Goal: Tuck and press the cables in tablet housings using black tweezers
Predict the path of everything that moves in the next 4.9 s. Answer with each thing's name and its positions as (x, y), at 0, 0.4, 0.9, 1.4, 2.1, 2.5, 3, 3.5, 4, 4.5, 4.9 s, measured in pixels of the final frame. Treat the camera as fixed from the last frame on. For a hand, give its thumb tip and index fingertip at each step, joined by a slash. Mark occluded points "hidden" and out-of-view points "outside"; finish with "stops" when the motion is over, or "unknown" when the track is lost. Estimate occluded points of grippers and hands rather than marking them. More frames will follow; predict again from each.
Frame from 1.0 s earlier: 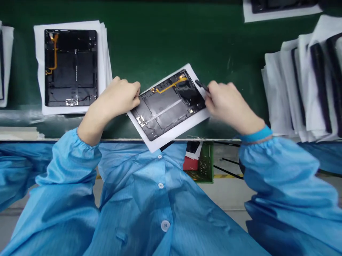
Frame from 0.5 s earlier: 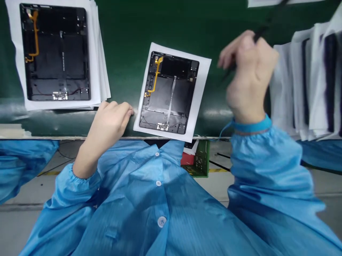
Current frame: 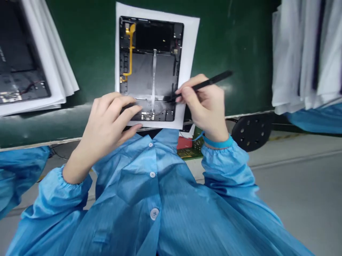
black tweezers: (200, 85) (192, 89) (195, 95) (196, 100) (185, 107) (182, 106) (183, 106) (183, 106) (184, 107) (183, 107) (187, 103)
left hand: (137, 122)/(140, 108) (150, 122)/(157, 114) (151, 119)/(155, 116) (152, 121)/(156, 115) (157, 118)/(150, 116) (154, 121)/(148, 114) (149, 124)/(154, 115) (151, 123)/(151, 114) (151, 125)/(150, 114) (153, 125)/(147, 115) (148, 123)/(150, 115)
right hand: (184, 86)/(177, 97) (177, 94)/(171, 103) (181, 97)/(172, 106) (182, 102)/(172, 110) (170, 110)/(161, 114) (169, 109)/(160, 114) (168, 109)/(161, 114) (167, 109)/(162, 115) (169, 110)/(163, 116) (167, 111)/(162, 116) (169, 108)/(166, 114)

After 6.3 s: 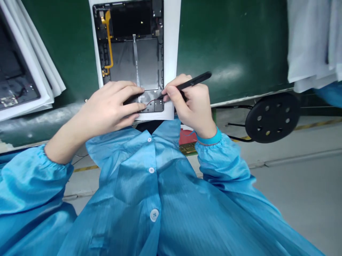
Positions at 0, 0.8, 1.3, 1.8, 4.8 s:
black tweezers: (186, 85) (169, 94) (182, 82) (218, 71) (171, 76)
black tablet housing on white sheet: (131, 57) (132, 55) (132, 55) outside outside
left hand: (137, 115)/(148, 106) (147, 117)/(150, 104) (141, 114)/(143, 101) (99, 69)/(101, 54) unknown
right hand: (168, 89)/(164, 102) (153, 95)/(151, 101) (164, 86)/(159, 98) (209, 63)/(192, 82) (158, 73)/(146, 90)

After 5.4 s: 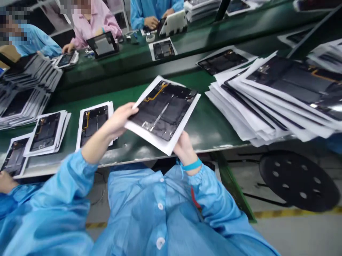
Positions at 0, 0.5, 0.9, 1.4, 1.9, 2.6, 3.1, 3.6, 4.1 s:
black tweezers: (172, 126) (176, 117) (162, 134) (164, 134) (165, 134) (160, 135) (162, 135) (170, 140) (168, 144)
black tablet housing on white sheet: (163, 110) (149, 130) (149, 128) stops
left hand: (140, 108)/(140, 109) (134, 146)/(132, 140) (149, 155)/(151, 150) (151, 154)/(154, 150) stops
right hand: (172, 120)/(169, 127) (170, 116)/(168, 127) (155, 136)/(158, 143) (156, 138)/(160, 144) (159, 135)/(161, 143) (152, 139)/(156, 145) (155, 139)/(158, 145) (162, 141)/(162, 145) (161, 144)/(160, 148)

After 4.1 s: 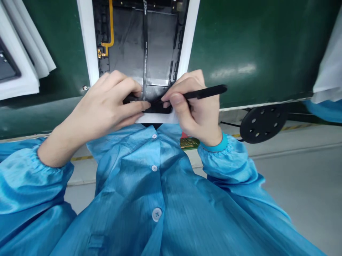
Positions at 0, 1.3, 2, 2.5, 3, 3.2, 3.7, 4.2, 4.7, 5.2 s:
black tweezers: (191, 95) (184, 93) (182, 94) (183, 93) (179, 95) (176, 94) (187, 77) (206, 79) (254, 69) (241, 82)
black tablet housing on white sheet: (140, 34) (146, 37) (145, 38) (144, 39) (143, 40) (143, 35) (141, 32) (142, 34) (140, 36) (141, 51)
left hand: (141, 114)/(147, 104) (137, 115)/(141, 104) (137, 115)/(142, 102) (139, 114)/(143, 103) (141, 114)/(140, 103) (144, 115)/(139, 105) (142, 115)/(145, 103) (140, 115)/(143, 103) (116, 100)/(124, 69) (76, 39)/(79, 48)
right hand: (173, 95)/(163, 103) (164, 95)/(157, 104) (162, 97)/(158, 105) (164, 95)/(158, 105) (158, 98)/(154, 107) (157, 99)/(153, 105) (164, 88)/(162, 98) (187, 82)/(175, 99) (237, 62)/(204, 83) (261, 59)/(215, 84)

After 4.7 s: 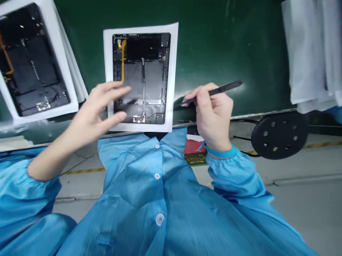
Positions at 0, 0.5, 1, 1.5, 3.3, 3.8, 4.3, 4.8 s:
black tweezers: (211, 92) (203, 100) (195, 105) (139, 84) hidden (226, 41) (211, 69) (197, 93)
black tablet housing on white sheet: (140, 78) (141, 85) (135, 91) (66, 77) hidden (11, 56) stops
black tablet housing on white sheet: hidden outside outside outside outside outside (147, 85) (143, 92)
left hand: (125, 114)/(131, 95) (105, 81)/(106, 85) (110, 76)/(113, 87) (17, 64)/(31, 61) outside unknown
right hand: (198, 89)/(184, 101) (206, 88)/(189, 102) (193, 95)/(181, 107) (128, 59)/(145, 101) unknown

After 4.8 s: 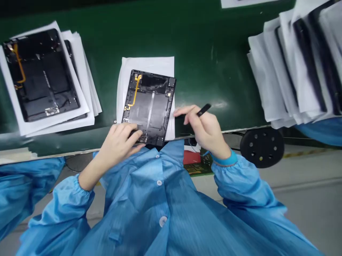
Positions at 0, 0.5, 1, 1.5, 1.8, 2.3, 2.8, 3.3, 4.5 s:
black tweezers: (199, 114) (200, 110) (177, 108) (184, 107) (188, 113) (188, 120) (179, 121) (178, 121) (175, 121)
black tablet housing on white sheet: (149, 108) (148, 98) (148, 94) stops
left hand: (142, 141)/(141, 133) (154, 135)/(150, 130) (152, 135)/(153, 128) (152, 134)/(155, 130) (151, 134)/(156, 130) (150, 134)/(155, 130) (152, 137)/(155, 129) (154, 134)/(150, 130) (153, 131)/(149, 129)
right hand: (191, 111)/(183, 125) (191, 109)/(179, 121) (166, 113)/(166, 123) (175, 109)/(173, 121) (177, 115)/(172, 122) (173, 120)/(173, 123) (168, 122)/(163, 127) (168, 122)/(162, 127) (166, 122)/(160, 127)

